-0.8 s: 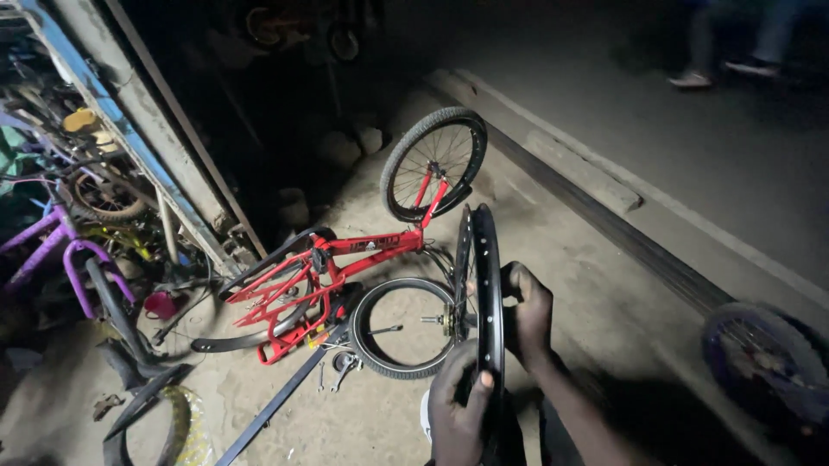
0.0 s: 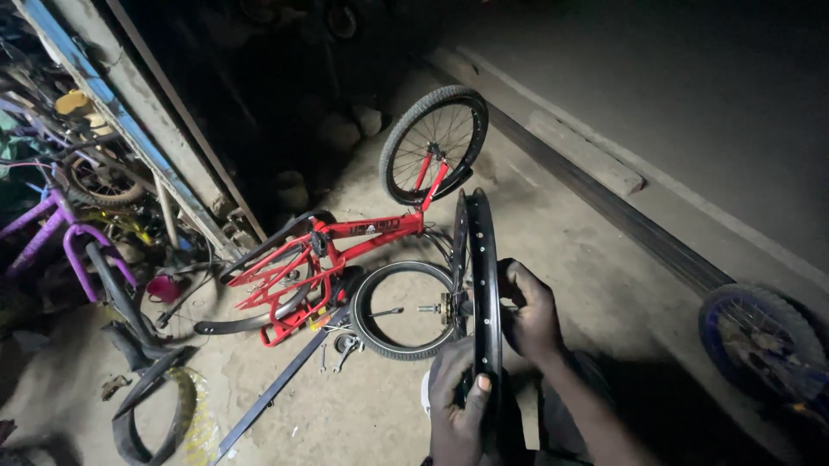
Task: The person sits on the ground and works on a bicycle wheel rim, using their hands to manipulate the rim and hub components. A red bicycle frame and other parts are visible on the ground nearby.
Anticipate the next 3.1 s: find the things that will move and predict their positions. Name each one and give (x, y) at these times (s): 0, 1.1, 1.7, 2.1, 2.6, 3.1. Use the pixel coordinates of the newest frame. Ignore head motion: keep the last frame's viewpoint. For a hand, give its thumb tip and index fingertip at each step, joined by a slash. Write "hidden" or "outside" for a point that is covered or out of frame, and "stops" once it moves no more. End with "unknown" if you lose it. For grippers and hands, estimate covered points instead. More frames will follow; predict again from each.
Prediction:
left hand: (484, 377)/(491, 345) (491, 358)/(464, 310) (500, 361)/(479, 309) (494, 364)/(465, 299) (469, 306)/(473, 278) (475, 338)/(476, 320)
right hand: (495, 285)/(504, 295) (503, 308)/(522, 313) (500, 264)/(510, 267) (500, 257)/(511, 259) (497, 267)/(509, 268) (496, 297)/(511, 302)

